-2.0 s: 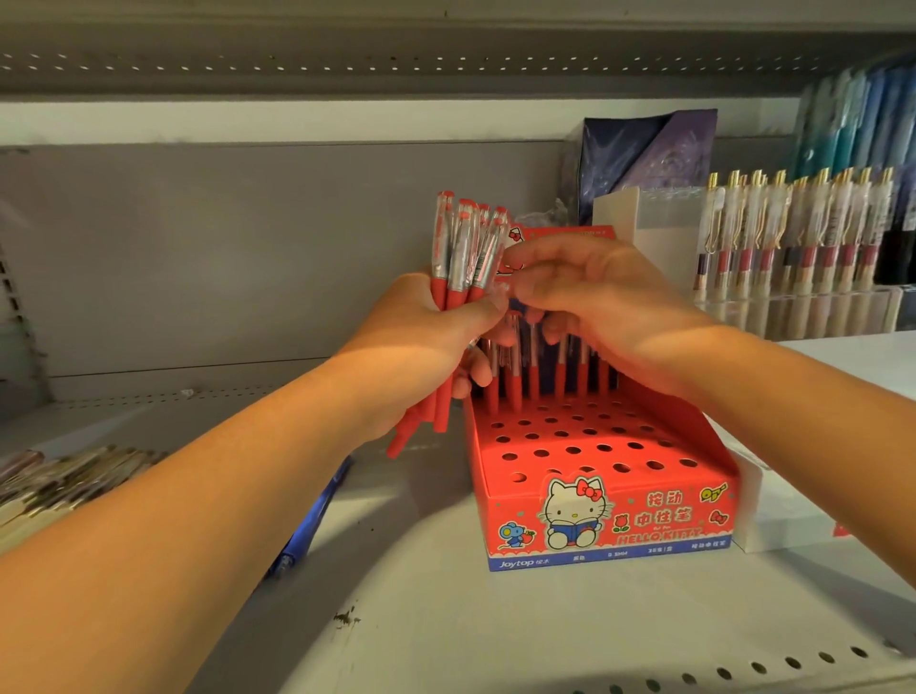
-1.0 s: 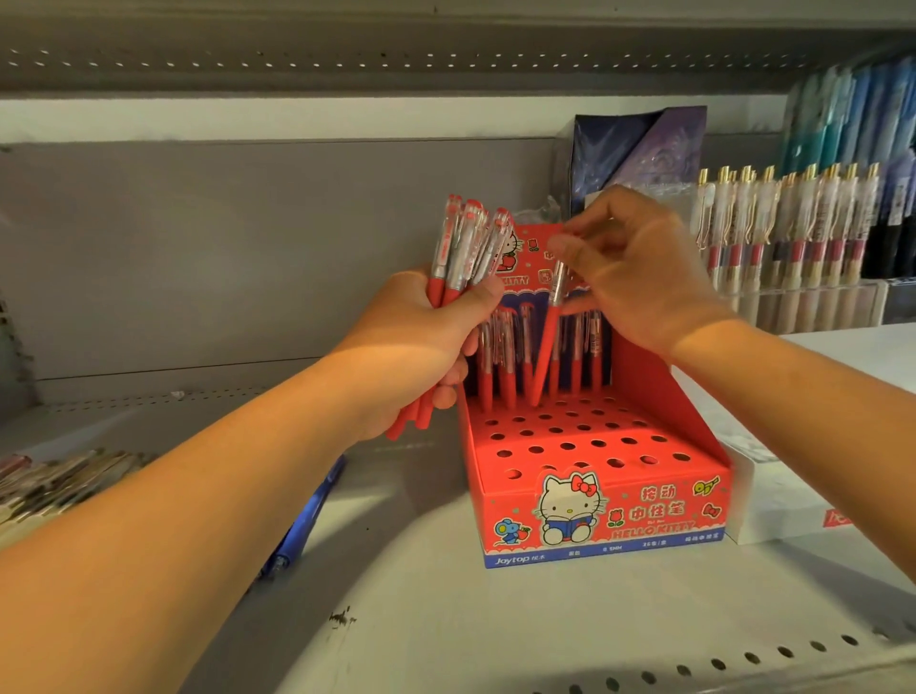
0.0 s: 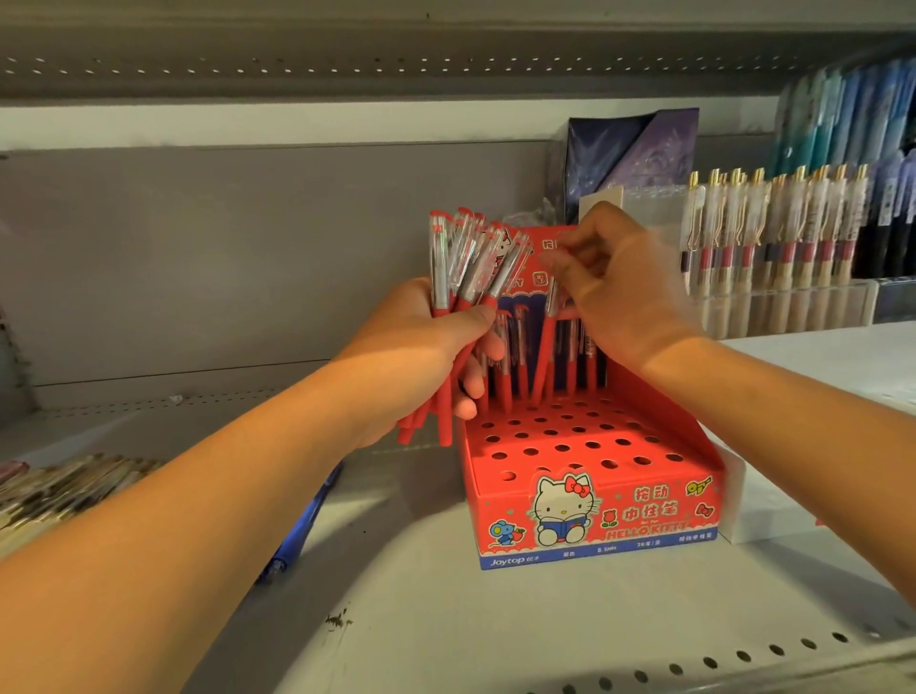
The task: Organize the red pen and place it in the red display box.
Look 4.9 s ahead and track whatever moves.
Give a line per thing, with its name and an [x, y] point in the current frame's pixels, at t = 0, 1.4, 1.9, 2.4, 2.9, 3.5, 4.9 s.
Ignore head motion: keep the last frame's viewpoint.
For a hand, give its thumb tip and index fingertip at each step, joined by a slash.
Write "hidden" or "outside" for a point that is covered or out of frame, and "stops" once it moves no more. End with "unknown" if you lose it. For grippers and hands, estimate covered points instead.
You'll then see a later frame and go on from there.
bunch of red pens: [452, 318] [432, 314] [436, 323] [444, 327] [444, 324] [434, 313] [453, 323]
red pen with clear cap: [547, 332] [562, 305] [557, 326] [554, 356] stops
red pen with clear cap: hidden hidden hidden hidden [470, 341] [572, 320] [582, 358]
left hand: [493, 309]/[494, 337] [468, 299]/[467, 330] [474, 307]/[477, 317] [489, 307]/[492, 319] [494, 296]/[509, 306] [471, 284]/[499, 294] [508, 310]/[528, 317]
right hand: [544, 252]/[558, 246] [567, 245]/[557, 214] [564, 269]/[553, 248] [551, 316]/[545, 310] [498, 292]/[501, 273] [587, 248]/[557, 237] [498, 272]/[499, 257]

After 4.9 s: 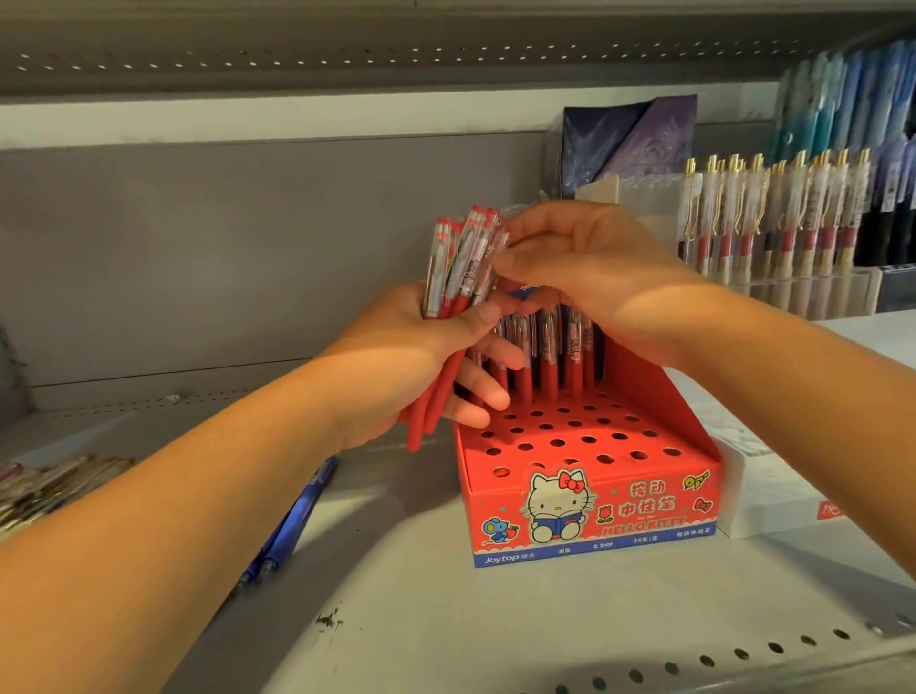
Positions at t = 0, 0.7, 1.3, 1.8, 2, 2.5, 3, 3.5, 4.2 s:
bunch of red pens: [444, 318] [425, 311] [428, 315] [428, 317] [429, 318] [434, 324] [444, 319] [430, 313] [425, 311]
red pen with clear cap: [467, 326] [585, 312] [589, 317] [592, 331] [595, 340] [599, 344] [595, 361] stops
red pen with clear cap: hidden hidden hidden hidden hidden hidden [459, 309] [495, 294] [493, 345]
left hand: [500, 303]/[520, 310] [472, 283]/[491, 307] [478, 285]/[496, 312] [483, 287]/[500, 314] [484, 288]/[501, 315] [488, 296]/[502, 318] [473, 301]/[485, 305] [454, 276]/[479, 294] [428, 300]/[456, 283]
right hand: [490, 265]/[490, 249] [560, 247]/[558, 231] [560, 268]/[566, 249] [607, 287]/[581, 259] [620, 301]/[584, 256] [625, 312]/[594, 278] [478, 280]/[465, 264] [506, 245]/[499, 222] [482, 316]/[501, 275]

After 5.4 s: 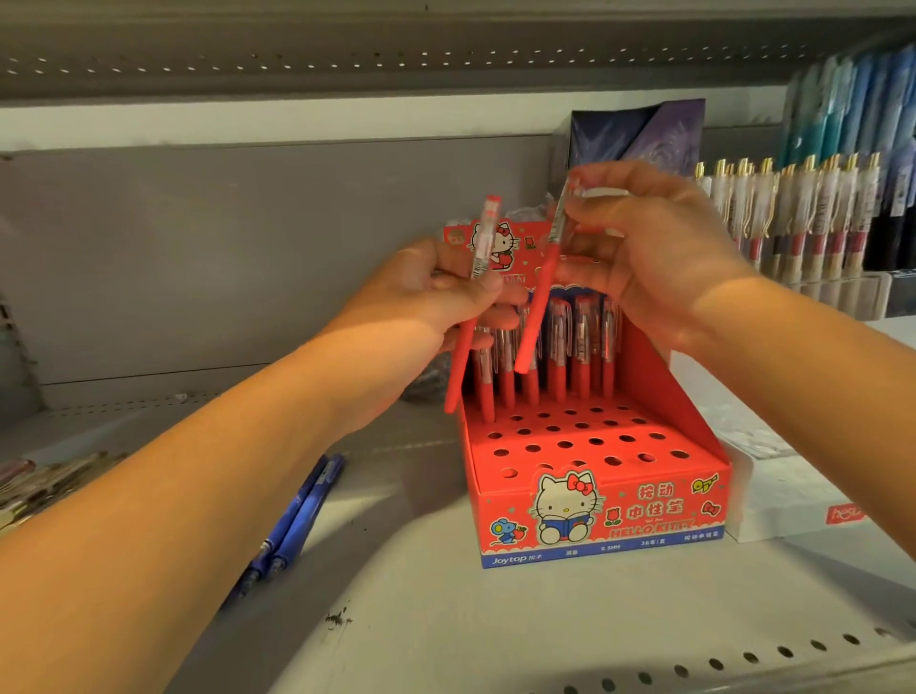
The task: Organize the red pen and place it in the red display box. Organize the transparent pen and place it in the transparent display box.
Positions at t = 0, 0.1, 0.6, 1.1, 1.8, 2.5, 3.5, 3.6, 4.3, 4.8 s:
red pen with clear cap: [547, 275] [544, 290] [522, 336] [511, 365] [511, 365] [511, 365] hidden hidden hidden hidden
red pen with clear cap: [471, 305] [481, 318] [483, 321] [482, 320] [549, 321] [541, 364] hidden hidden hidden hidden
left hand: [496, 282]/[492, 280] [502, 290]/[506, 294] [502, 297]/[507, 269] [503, 294]/[507, 268] [488, 387]/[472, 353] [480, 419]/[511, 395] [263, 446]/[272, 410] [193, 472]/[200, 438] outside outside
right hand: [564, 205]/[564, 179] [558, 221]/[560, 192] [518, 282]/[518, 251] [508, 294]/[495, 263] [548, 233]/[546, 228] [532, 313]/[530, 314] [401, 386]/[372, 335] [325, 423]/[304, 375] outside outside

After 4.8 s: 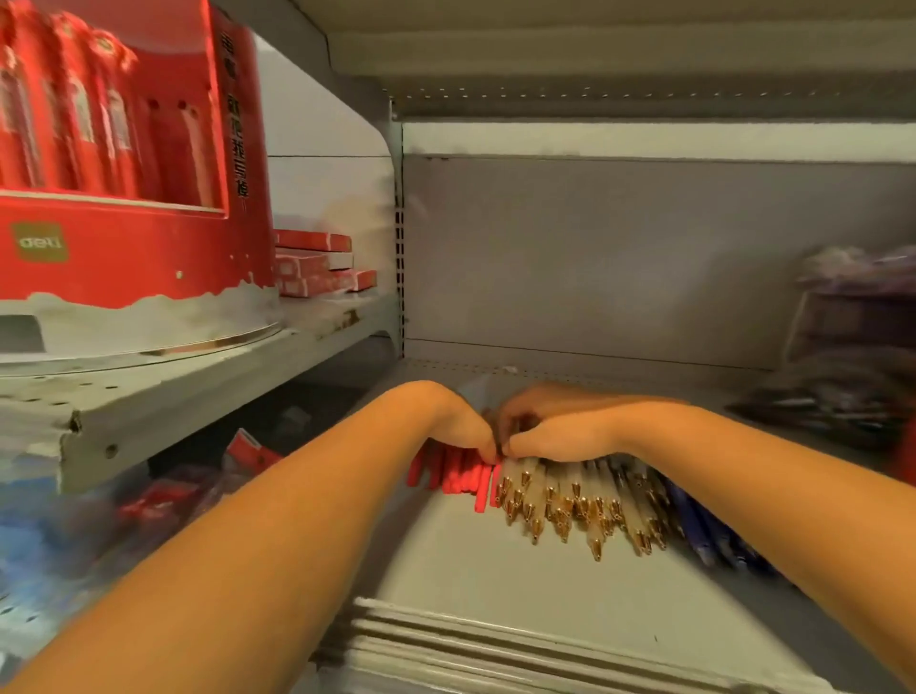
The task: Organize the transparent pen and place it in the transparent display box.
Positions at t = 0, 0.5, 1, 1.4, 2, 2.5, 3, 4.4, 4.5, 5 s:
larger bunch of red pens: [458, 461] [455, 462] [454, 461] [457, 452] [444, 437] [498, 380] [620, 353] outside outside outside
red pen with clear cap: hidden hidden hidden hidden hidden hidden [750, 363] outside outside outside
pile of transparent gold-tipped pens: [580, 494] [583, 492] [597, 492] [591, 490] [577, 472] stops
left hand: [490, 454]/[467, 488] [494, 456]/[466, 479] [481, 463]/[466, 491] [469, 459]/[450, 472] [448, 449]/[436, 468] [525, 387]/[522, 397] [679, 362]/[654, 346] outside outside outside
right hand: [496, 445]/[498, 454] [517, 448]/[495, 461] [526, 450]/[536, 473] [509, 459]/[520, 469] [516, 417]/[508, 424] [525, 347]/[518, 356] [739, 339]/[749, 298] outside outside outside

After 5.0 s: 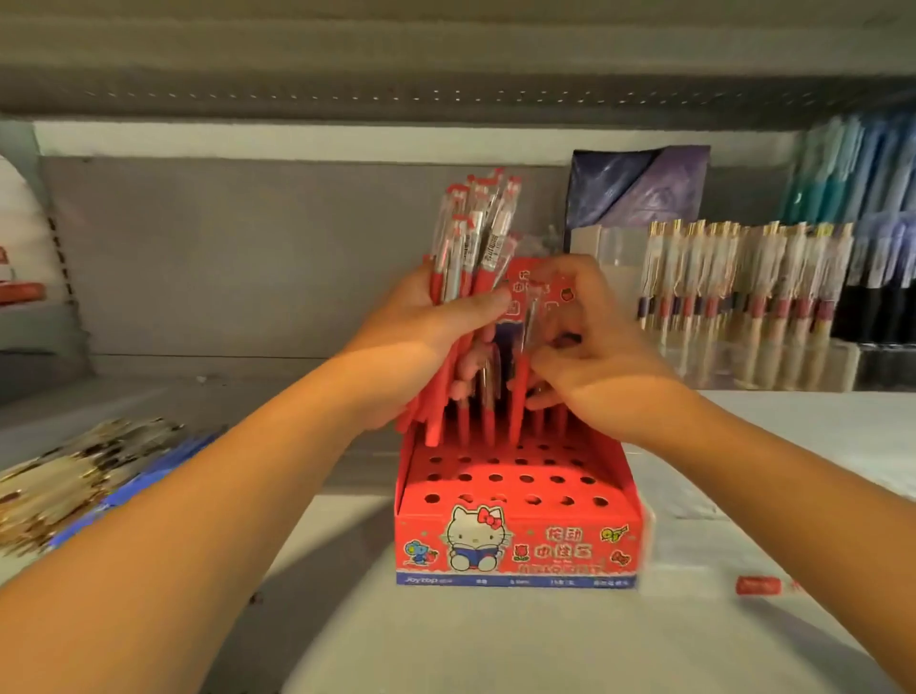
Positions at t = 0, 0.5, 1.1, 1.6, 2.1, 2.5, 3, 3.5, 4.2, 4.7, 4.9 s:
larger bunch of red pens: [458, 303] [455, 325] [468, 337] [469, 339] [460, 328] [465, 333] [469, 340] [476, 353] [463, 345] stops
red pen with clear cap: [524, 365] [536, 391] [527, 393] stops
red pen with clear cap: hidden hidden [487, 346] [506, 349] [571, 337] [557, 372] [548, 392] stops
red pen with clear cap: hidden hidden hidden hidden hidden hidden hidden [515, 333] [575, 347] [570, 375] [572, 382]
left hand: [507, 296]/[488, 318] [499, 312]/[480, 323] [518, 331]/[507, 337] [529, 329]/[525, 332] [504, 319]/[498, 331] [510, 328]/[501, 340] [516, 328]/[504, 346] [532, 348]/[520, 365] [517, 333]/[503, 352] [517, 333]/[501, 351] [509, 344]/[505, 352]
right hand: [530, 347]/[519, 280] [536, 381]/[508, 344] [530, 334]/[529, 310] [537, 304]/[548, 283] [594, 270]/[590, 244] [568, 315]/[546, 287] [557, 350]/[530, 342] [542, 296]/[557, 296] [574, 297]/[573, 255] [568, 336]/[554, 291] [585, 346]/[555, 323]

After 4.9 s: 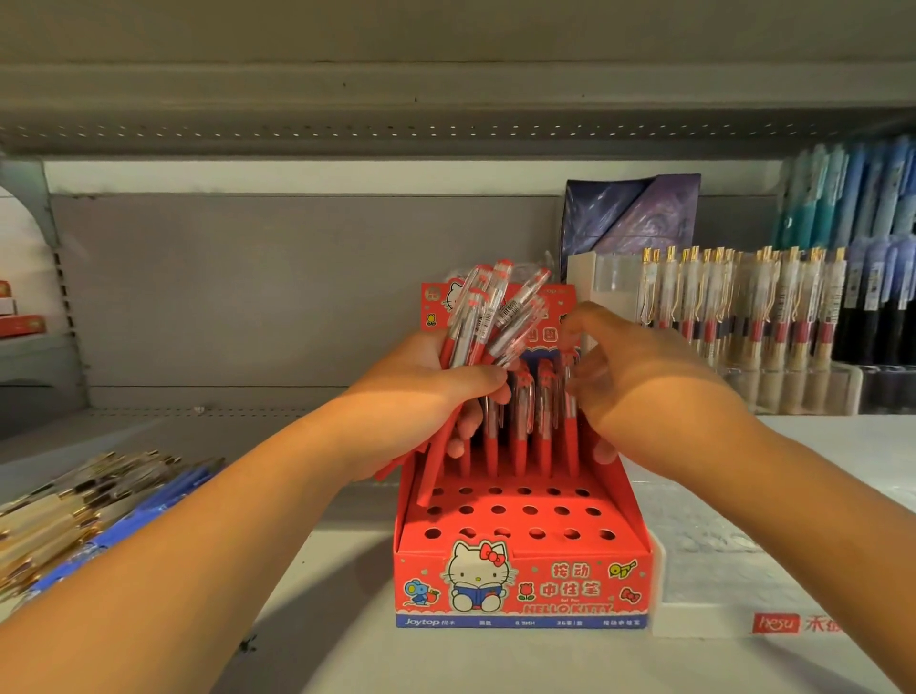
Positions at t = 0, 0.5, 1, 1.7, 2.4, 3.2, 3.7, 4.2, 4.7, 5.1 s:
larger bunch of red pens: [462, 375] [464, 374] [465, 373] [441, 326] [430, 325] [435, 328] [427, 330] [427, 310] [432, 318] [435, 322]
red pen with clear cap: [571, 409] [580, 416] [573, 432] [573, 432] [573, 432] [573, 432] [573, 432] hidden hidden hidden
red pen with clear cap: hidden hidden [488, 374] [495, 365] [466, 427] [436, 445] stops
red pen with clear cap: hidden hidden hidden hidden hidden [475, 321] [511, 329] [487, 406] [470, 428] [464, 446]
left hand: [506, 371]/[503, 379] [504, 372]/[510, 368] [514, 370]/[526, 364] [476, 324]/[477, 334] [467, 310]/[454, 325] [481, 312]/[483, 324] [475, 313]/[477, 319] [462, 295]/[463, 300] [474, 309]/[474, 310] [481, 317]/[480, 317]
right hand: [584, 372]/[553, 350] [608, 383]/[573, 367] [519, 350]/[524, 336] [558, 300]/[579, 291] [477, 374]/[497, 368] [490, 346]/[495, 317] [556, 297]/[563, 280] [505, 357]/[510, 321] [484, 387]/[469, 358] [503, 386]/[474, 362]

